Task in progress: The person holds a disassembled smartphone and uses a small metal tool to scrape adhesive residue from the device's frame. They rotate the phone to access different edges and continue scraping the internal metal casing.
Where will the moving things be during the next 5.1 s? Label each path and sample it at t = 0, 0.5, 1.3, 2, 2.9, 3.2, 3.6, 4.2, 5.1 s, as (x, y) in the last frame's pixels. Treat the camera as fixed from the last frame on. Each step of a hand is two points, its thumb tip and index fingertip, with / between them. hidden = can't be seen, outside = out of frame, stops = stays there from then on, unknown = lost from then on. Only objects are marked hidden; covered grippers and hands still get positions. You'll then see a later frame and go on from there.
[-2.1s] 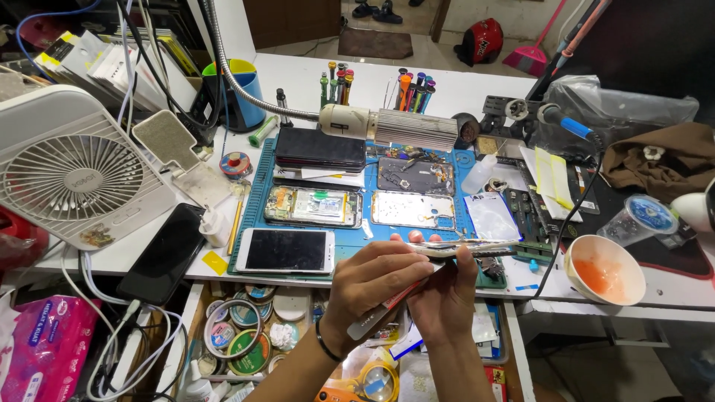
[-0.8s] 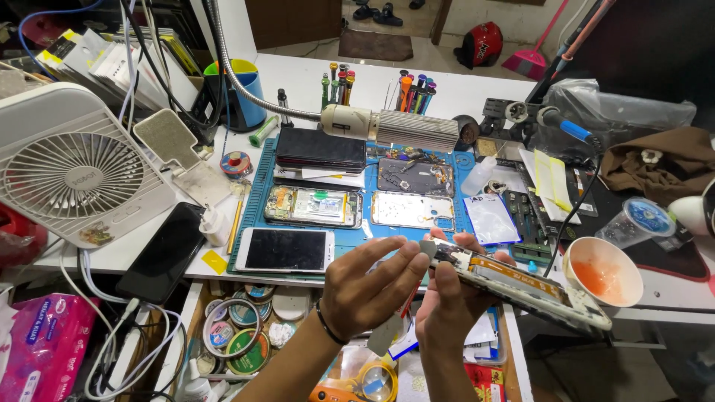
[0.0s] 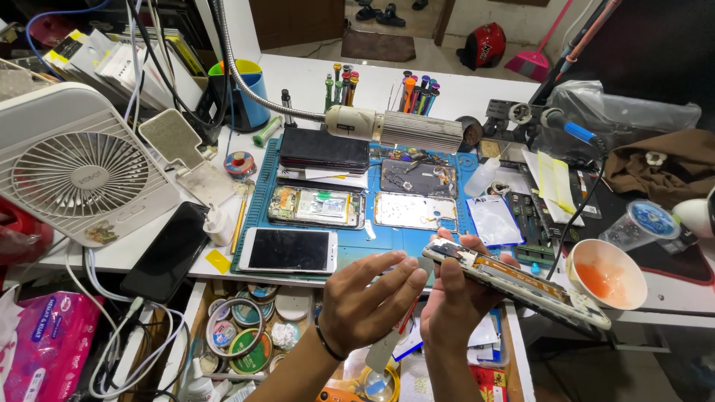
disassembled smartphone with orange flex cable: (511, 279) (509, 271) (491, 258) (502, 266) (468, 269) (468, 275) (472, 282) (473, 284) (477, 277)
small metal pry tool with red handle: (404, 322) (427, 290) (400, 269) (417, 305) (344, 352) (333, 353) (333, 352) (337, 350) (336, 346)
left hand: (416, 279)/(422, 275) (440, 265)/(441, 254) (408, 262)/(411, 258) (424, 272)/(421, 277) (355, 325)/(360, 317) (352, 319)/(357, 310) stops
right hand: (453, 264)/(499, 259) (457, 248)/(501, 260) (431, 255)/(477, 242) (437, 269)/(487, 239) (469, 323)/(442, 238) (454, 333)/(438, 242) (473, 353)/(440, 247) (479, 353)/(439, 246) (482, 334)/(444, 241)

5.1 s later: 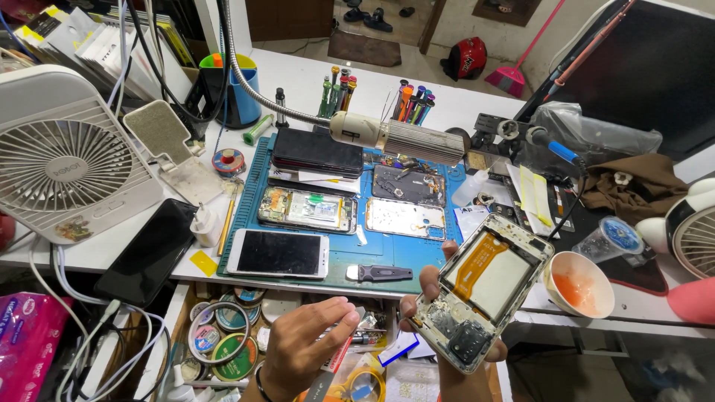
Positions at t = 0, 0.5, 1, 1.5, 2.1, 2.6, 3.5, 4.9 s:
disassembled smartphone with orange flex cable: (483, 290) (481, 291) (476, 295) (483, 303) (479, 300) (476, 293) (447, 263) (443, 258)
small metal pry tool with red handle: (337, 356) (336, 356) (335, 356) (336, 356) (335, 356) (334, 357) (398, 344) (345, 331)
left hand: (351, 325)/(359, 318) (350, 326)/(358, 318) (354, 326)/(358, 318) (351, 326)/(357, 316) (349, 326)/(357, 318) (350, 327)/(357, 320) (414, 312)/(424, 305) (356, 307)/(351, 277)
right hand: (488, 346)/(449, 253) (484, 347)/(446, 253) (483, 354)/(440, 259) (492, 365)/(438, 268) (490, 357)/(439, 259) (488, 352)/(442, 253) (451, 282)/(425, 244) (406, 291)/(425, 232)

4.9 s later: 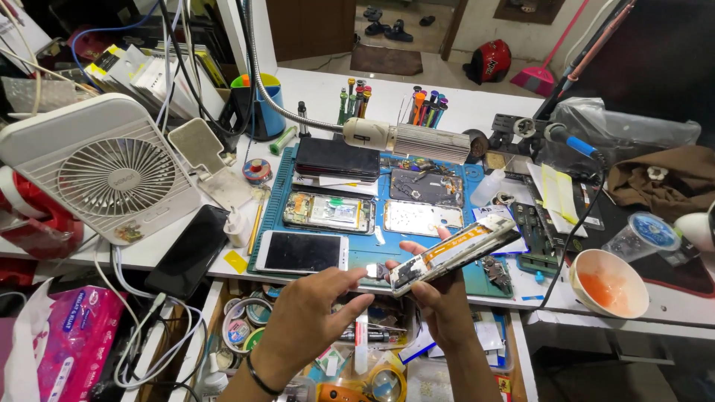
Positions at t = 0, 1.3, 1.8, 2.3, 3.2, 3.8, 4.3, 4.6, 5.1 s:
disassembled smartphone with orange flex cable: (454, 255) (498, 279) (517, 279) (497, 280) (498, 277) (496, 280) (504, 283) (497, 285) (486, 278)
left hand: (370, 300)/(365, 273) (428, 306)/(422, 308) (459, 322)/(468, 325) (442, 332)/(456, 313) (451, 330)/(458, 325) (447, 327)/(452, 328) (464, 339)/(462, 327) (455, 346)/(450, 324) (430, 329)/(428, 312)
right hand: (417, 285)/(438, 232) (484, 306)/(479, 253) (525, 296)/(496, 270) (504, 289)/(477, 268) (503, 290)/(481, 268) (505, 286)/(475, 269) (520, 295)/(475, 266) (530, 297)/(471, 258) (519, 291)/(458, 255)

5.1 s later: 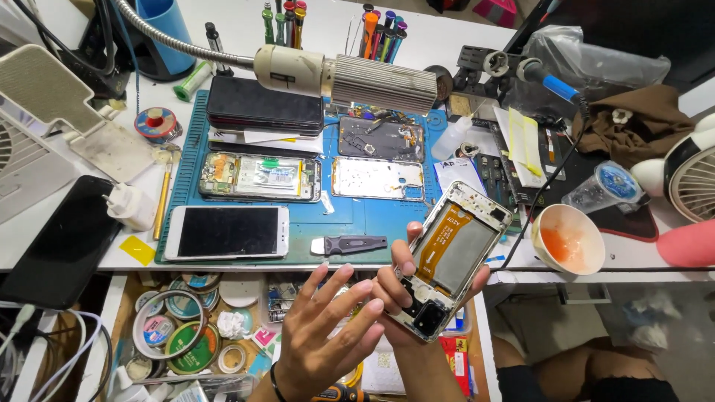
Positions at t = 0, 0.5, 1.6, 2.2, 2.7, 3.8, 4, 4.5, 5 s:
disassembled smartphone with orange flex cable: (449, 259) (437, 258) (430, 257) (424, 257) (378, 298) (369, 271) (362, 276) (369, 271) (370, 274)
left hand: (382, 324)/(379, 307) (380, 325)/(379, 310) (374, 315)/(366, 302) (373, 319)/(370, 309) (301, 275)/(420, 272) (387, 324)/(340, 212) (382, 270)/(373, 202) (395, 254)/(404, 201) (380, 258)/(404, 206)
right hand: (486, 272)/(416, 232) (474, 262)/(406, 234) (473, 259)/(404, 229) (470, 254)/(392, 239) (440, 272)/(366, 250) (364, 272)/(364, 225) (360, 279)/(378, 211) (358, 279)/(389, 211) (356, 278)/(389, 208)

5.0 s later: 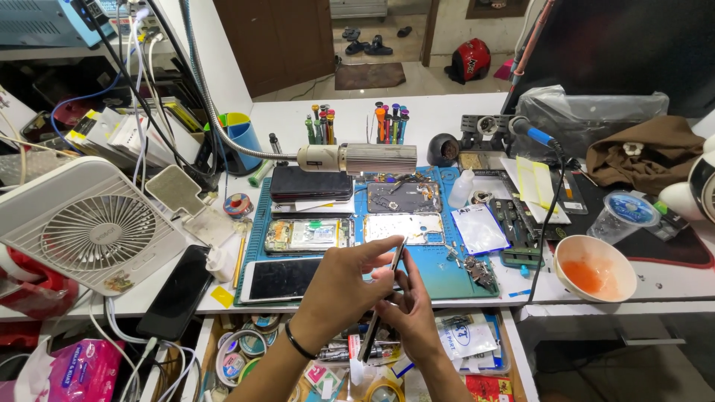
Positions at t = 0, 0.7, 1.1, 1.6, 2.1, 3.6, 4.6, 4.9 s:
disassembled smartphone with orange flex cable: (385, 296) (410, 277) (403, 285) (400, 290) (398, 292) (362, 323) (386, 317) (387, 313)
left hand: (386, 278)/(403, 239) (402, 270)/(411, 257) (392, 302)/(402, 289) (381, 316)/(394, 299) (376, 320)/(385, 306) (340, 345)/(344, 341) (369, 340)/(363, 346) (384, 344)/(368, 357)
right hand: (375, 300)/(404, 248) (372, 309)/(420, 251) (363, 326)/(425, 258) (365, 327)/(421, 259) (369, 326)/(420, 260) (356, 336)/(365, 294) (371, 324)/(394, 295) (382, 319)/(406, 302)

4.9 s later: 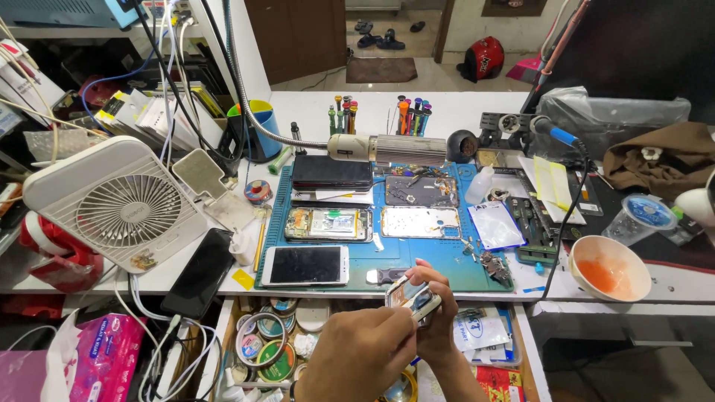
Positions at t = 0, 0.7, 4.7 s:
disassembled smartphone with orange flex cable: (411, 299) (427, 296) hidden
left hand: (410, 328)/(395, 339) (397, 321)/(401, 304) (384, 306)/(384, 271)
right hand: (404, 306)/(430, 289) (396, 311)/(454, 279) unknown

